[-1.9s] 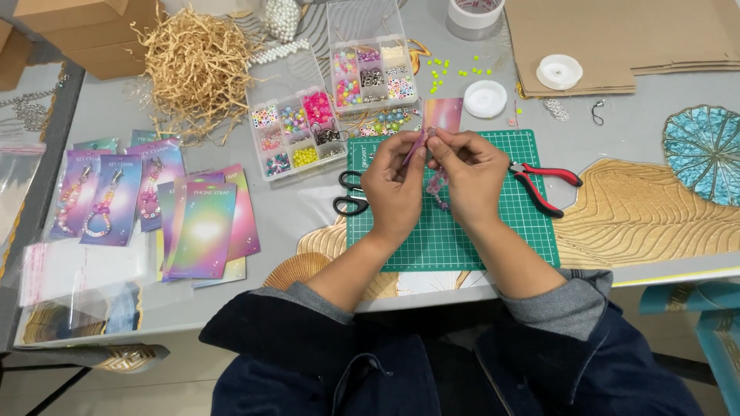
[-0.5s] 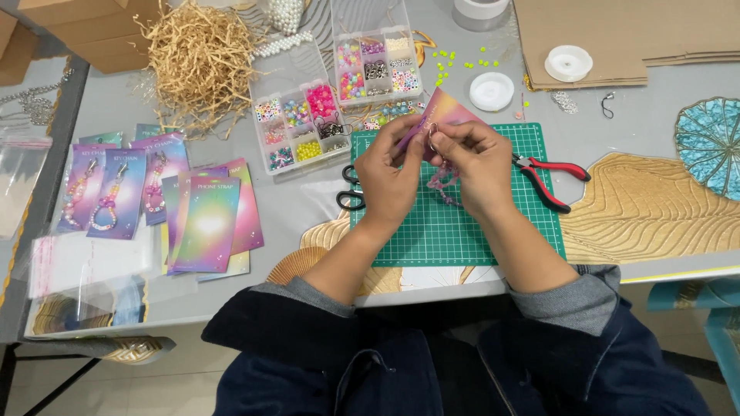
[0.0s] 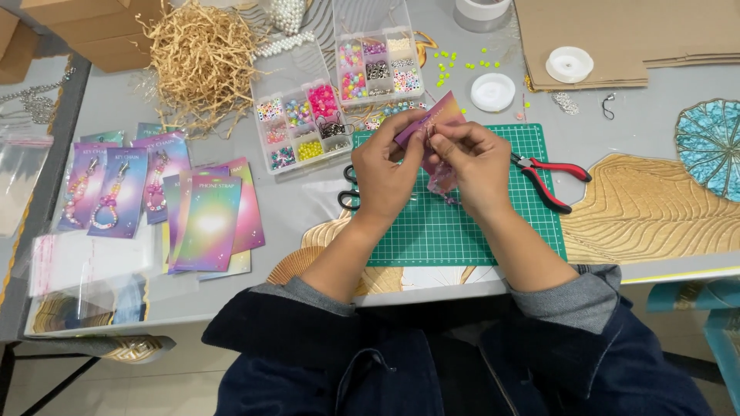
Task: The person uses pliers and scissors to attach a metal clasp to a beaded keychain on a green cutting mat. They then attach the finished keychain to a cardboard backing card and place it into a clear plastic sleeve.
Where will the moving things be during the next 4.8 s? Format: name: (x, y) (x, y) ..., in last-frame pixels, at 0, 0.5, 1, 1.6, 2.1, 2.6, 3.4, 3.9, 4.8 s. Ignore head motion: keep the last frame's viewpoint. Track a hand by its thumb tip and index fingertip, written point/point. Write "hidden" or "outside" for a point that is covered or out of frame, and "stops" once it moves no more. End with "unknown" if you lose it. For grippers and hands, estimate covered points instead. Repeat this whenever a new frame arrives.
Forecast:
pink gradient backing card: (435, 127) (430, 130) (432, 107) (443, 203) (446, 206) (446, 203) stops
pink beaded keychain: (441, 177) (436, 179) (429, 162) (460, 226) (453, 226) (455, 228) (450, 215) (450, 213) (445, 209)
left hand: (417, 132)/(421, 109) (427, 128)/(419, 108) (436, 99)/(436, 79) (443, 166)/(443, 149) (453, 225)/(458, 206) (451, 252)/(453, 234) (437, 241)/(439, 219) (441, 241)/(441, 221) (415, 224)/(425, 185)
right hand: (432, 135)/(435, 128) (428, 136)/(431, 131) (417, 177)/(418, 147) (504, 270)/(493, 254) (473, 230)/(460, 225) (493, 241)/(484, 237) (484, 214)/(475, 210) (474, 201)/(464, 196) (468, 196)/(467, 188)

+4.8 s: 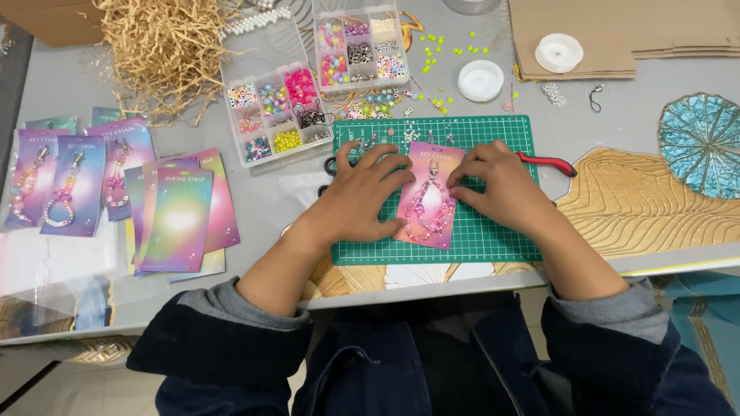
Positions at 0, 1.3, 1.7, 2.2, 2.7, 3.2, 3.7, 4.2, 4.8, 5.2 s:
clear plastic sleeve: (55, 263) (55, 263) (55, 263) (55, 263) (55, 263) (55, 263) (39, 264) (94, 308) (364, 246) (443, 228)
left hand: (400, 221)/(410, 181) (405, 211)/(415, 159) (377, 246)/(376, 219) (411, 267)/(410, 246) (408, 261)/(409, 246) (276, 260)/(263, 234) (97, 278)/(67, 264) (78, 297)/(75, 287) (393, 288)/(394, 282) (420, 297)/(419, 293)
right hand: (455, 192)/(454, 184) (477, 180)/(465, 174) (538, 194)/(532, 188) (435, 171)/(436, 171) (432, 163)/(431, 159) (428, 173)/(425, 163) (384, 112)/(382, 94) (246, 254)/(237, 250) (375, 272)/(354, 186) (437, 194)/(415, 194)

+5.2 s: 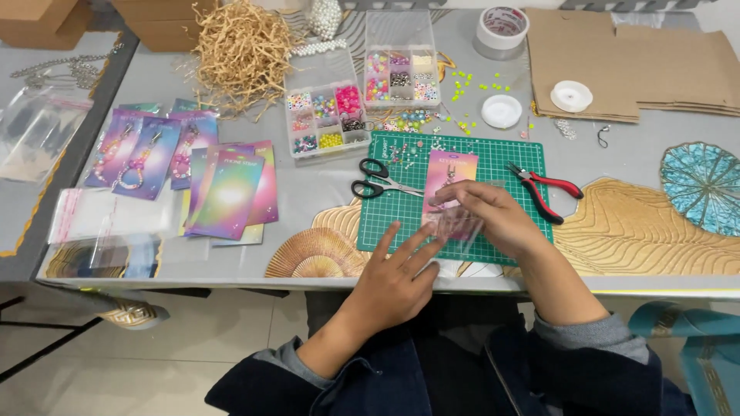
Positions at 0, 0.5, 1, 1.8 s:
pink gradient backing card: (450, 185) (450, 185) (450, 185) (456, 210)
pink beaded keychain: (450, 190) (450, 190) (450, 190) (453, 217)
clear plastic sleeve: (460, 217) (443, 213) (396, 86) (369, 84)
left hand: (435, 273)/(434, 271) (441, 215)/(443, 192) (396, 81)/(376, 99) (386, 83)/(376, 88)
right hand: (457, 190)/(437, 192) (456, 208)/(435, 217) (495, 154)/(488, 152) (494, 180)/(482, 182)

